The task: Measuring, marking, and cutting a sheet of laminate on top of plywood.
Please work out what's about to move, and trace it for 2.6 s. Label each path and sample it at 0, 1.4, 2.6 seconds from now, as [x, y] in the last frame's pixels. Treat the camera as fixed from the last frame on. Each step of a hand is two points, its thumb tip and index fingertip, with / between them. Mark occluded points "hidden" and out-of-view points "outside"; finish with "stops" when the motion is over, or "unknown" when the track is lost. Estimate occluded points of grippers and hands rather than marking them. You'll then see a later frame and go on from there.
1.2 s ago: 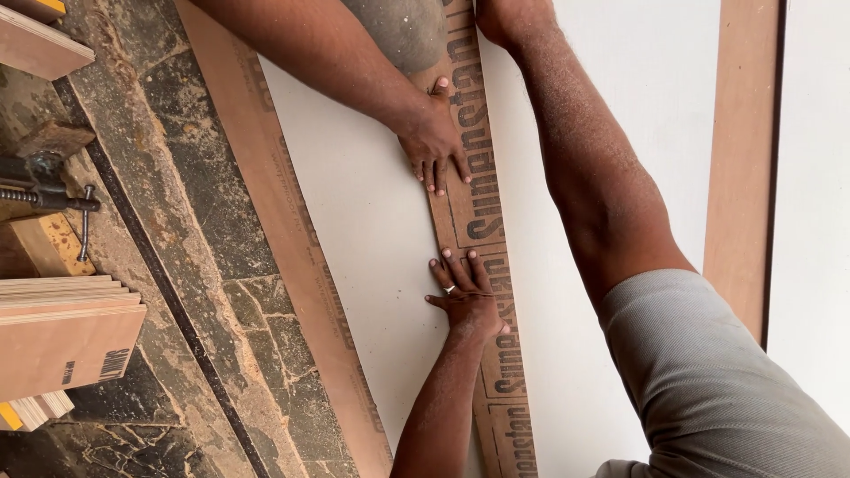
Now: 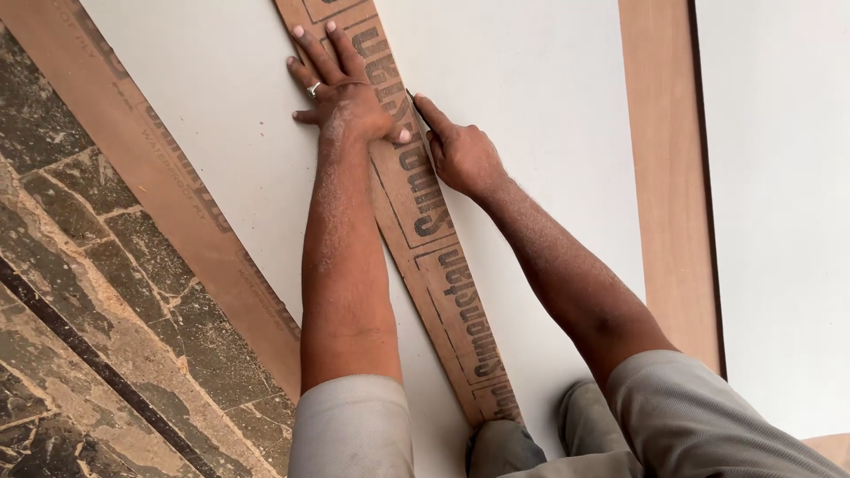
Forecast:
small laminate scoring cutter: [416, 105] [433, 192] [422, 152]
left hand: [405, 137]/[331, 32] [432, 272]/[397, 170] [464, 386]/[453, 312]
right hand: [430, 139]/[421, 96] [447, 224]/[439, 183] [436, 177]/[429, 139]

